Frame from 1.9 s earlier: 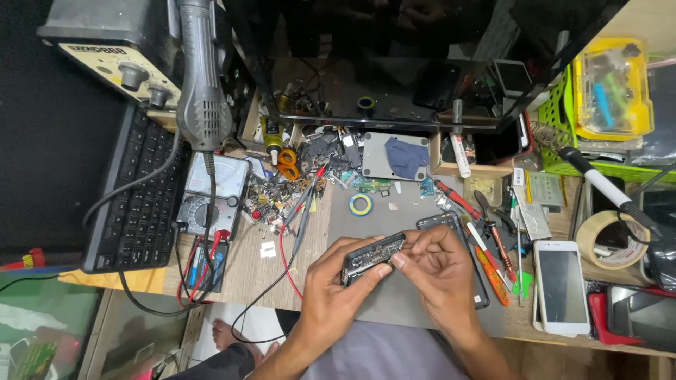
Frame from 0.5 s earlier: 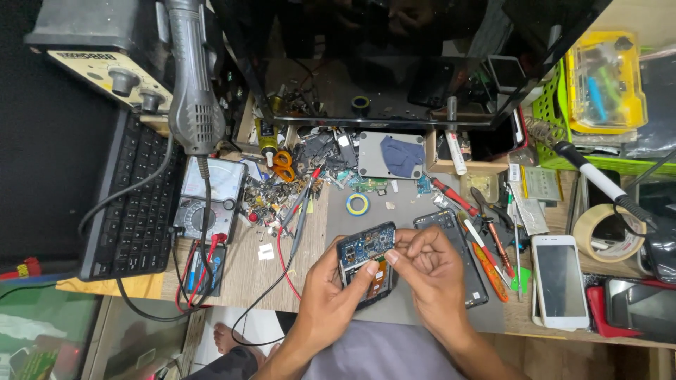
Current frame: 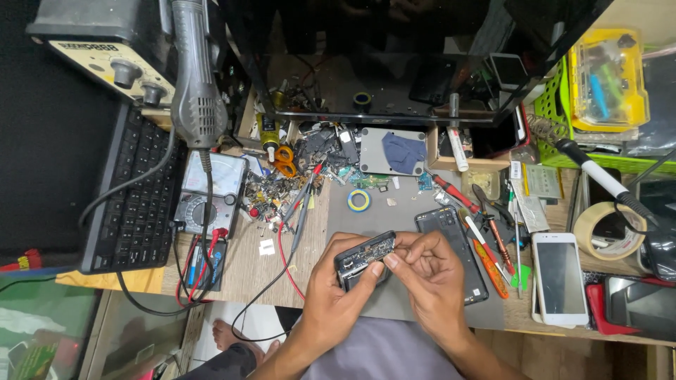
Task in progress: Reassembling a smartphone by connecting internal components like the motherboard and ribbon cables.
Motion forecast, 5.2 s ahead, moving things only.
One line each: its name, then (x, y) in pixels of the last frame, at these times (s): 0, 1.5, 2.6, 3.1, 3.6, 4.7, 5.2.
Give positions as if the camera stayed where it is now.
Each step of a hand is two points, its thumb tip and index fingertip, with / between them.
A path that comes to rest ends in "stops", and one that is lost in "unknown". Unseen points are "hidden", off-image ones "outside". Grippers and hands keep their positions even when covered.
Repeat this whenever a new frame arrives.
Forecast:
opened smartphone with exposed motherboard: (365, 262) (376, 272) (375, 272) (374, 272) (373, 271) (350, 266) (351, 264)
left hand: (380, 269)/(375, 245) (381, 287)/(392, 250) (381, 287)/(390, 252) (379, 286)/(390, 251) (379, 287)/(388, 250) (361, 263)/(349, 244) (373, 269)/(356, 248)
right hand: (391, 267)/(410, 260) (402, 277)/(423, 269) (398, 276)/(418, 266) (402, 275)/(419, 265) (400, 273)/(417, 267) (376, 288)/(370, 249) (379, 282)/(376, 250)

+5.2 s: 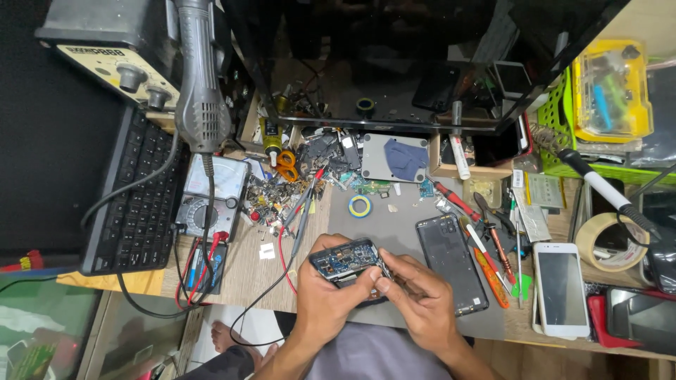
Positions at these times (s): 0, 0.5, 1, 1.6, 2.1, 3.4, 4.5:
opened smartphone with exposed motherboard: (352, 270) (352, 271) (353, 274) (354, 273) (354, 271) (362, 278) (377, 288)
left hand: (374, 276)/(357, 254) (371, 275)/(356, 256) (372, 276)/(360, 257) (374, 274)/(361, 257) (373, 275)/(362, 255) (389, 285)/(376, 268) (395, 300)/(386, 282)
right hand: (380, 288)/(378, 256) (380, 291)/(377, 257) (380, 292)/(378, 257) (383, 292)/(379, 258) (382, 290)/(379, 254) (392, 286)/(391, 262) (405, 289)/(405, 275)

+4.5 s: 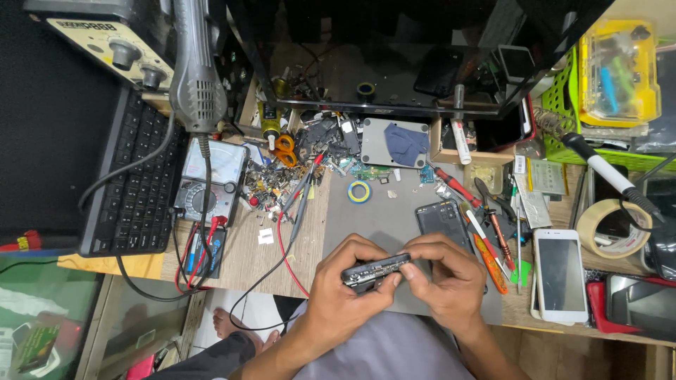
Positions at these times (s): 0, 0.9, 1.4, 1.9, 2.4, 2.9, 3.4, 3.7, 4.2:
left hand: (395, 283)/(386, 265) (395, 282)/(385, 266) (383, 272)/(380, 244) (385, 275)/(381, 247) (384, 273)/(375, 250) (385, 270)/(372, 249) (386, 271)/(371, 247) (372, 258)/(362, 241) (378, 260)/(366, 241)
right hand: (405, 273)/(405, 259) (406, 273)/(405, 259) (403, 266)/(397, 242) (401, 263)/(400, 244) (395, 267)/(393, 244) (396, 269)/(394, 242) (397, 270)/(393, 243) (391, 274)/(392, 240) (393, 278)/(391, 249)

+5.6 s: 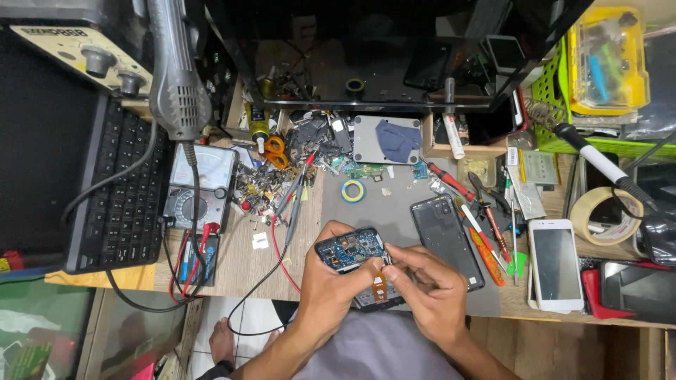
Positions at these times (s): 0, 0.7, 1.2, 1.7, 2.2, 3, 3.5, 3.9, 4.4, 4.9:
opened smartphone with exposed motherboard: (359, 268) (375, 259) (377, 257) (377, 254) (378, 254) (386, 258) (388, 262) (389, 269) (379, 269) (364, 270)
left hand: (376, 265)/(364, 248) (386, 251)/(387, 229) (386, 252)/(394, 225) (391, 260)/(397, 226) (388, 261)/(398, 228) (388, 280)/(404, 235) (397, 277)/(409, 237) (396, 282)/(410, 247) (395, 281)/(405, 249) (388, 279)/(384, 251)
right hand: (388, 277)/(386, 249) (402, 265)/(398, 249) (401, 260)/(401, 243) (401, 262)/(410, 250) (402, 264)/(407, 249) (410, 268)/(414, 255) (410, 271)/(414, 260) (413, 274)/(427, 248) (410, 275)/(425, 252) (400, 280)/(414, 257)

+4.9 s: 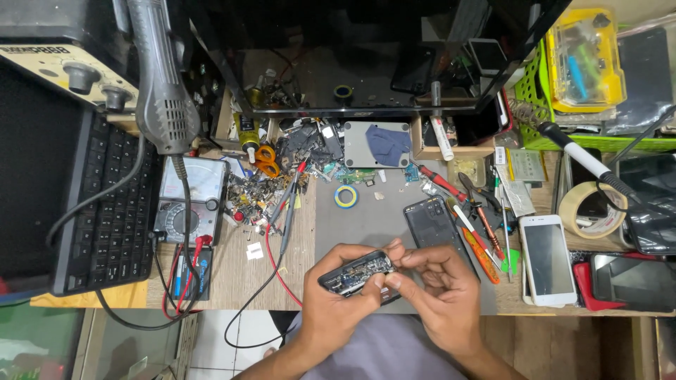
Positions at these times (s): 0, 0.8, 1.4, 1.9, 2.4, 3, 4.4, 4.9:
opened smartphone with exposed motherboard: (359, 279) (358, 274) (370, 275) (369, 273) (375, 275) (373, 267) (377, 271) (377, 272)
left hand: (383, 286)/(378, 259) (380, 280)/(365, 254) (394, 288)/(379, 256) (385, 279)/(374, 252) (393, 288)/(386, 266) (385, 280)/(382, 248) (389, 293)/(392, 251) (389, 291)/(393, 253)
right hand: (395, 286)/(408, 263) (391, 282)/(395, 262) (400, 274)/(406, 257) (399, 273)/(403, 254) (405, 273)/(411, 257) (403, 274)/(402, 264) (401, 284)/(406, 275) (402, 284)/(407, 273)

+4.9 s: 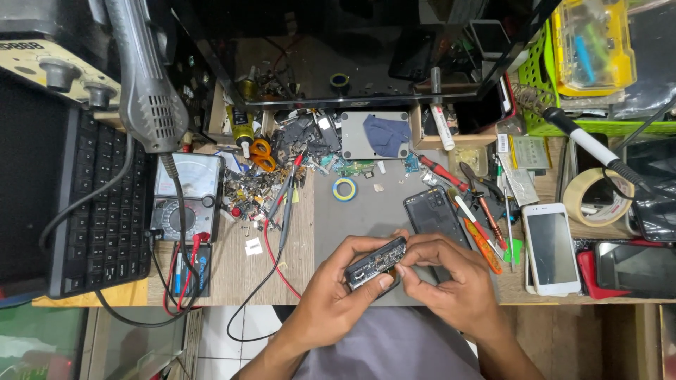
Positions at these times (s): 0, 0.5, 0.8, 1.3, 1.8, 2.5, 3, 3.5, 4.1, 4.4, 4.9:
opened smartphone with exposed motherboard: (375, 265) (375, 268) (376, 271) (376, 274) (360, 270) (337, 262) (341, 262) (337, 263) (346, 251) (360, 261) (369, 264)
left hand: (388, 284)/(391, 246) (386, 285)/(391, 251) (386, 288)/(392, 255) (390, 284)/(394, 255) (383, 281)/(371, 249) (349, 258)/(322, 226) (349, 255)/(329, 229) (346, 259)/(321, 233) (371, 265)/(359, 225) (378, 278)/(379, 227) (383, 277)/(387, 233)
right hand: (401, 276)/(406, 265) (405, 276)/(419, 254) (407, 274)/(415, 251) (404, 271)/(413, 250) (397, 273)/(410, 254) (381, 280)/(379, 247) (384, 281)/(381, 251) (381, 286)/(378, 257) (400, 261)/(410, 243) (392, 260)/(414, 247) (396, 262)/(415, 247)

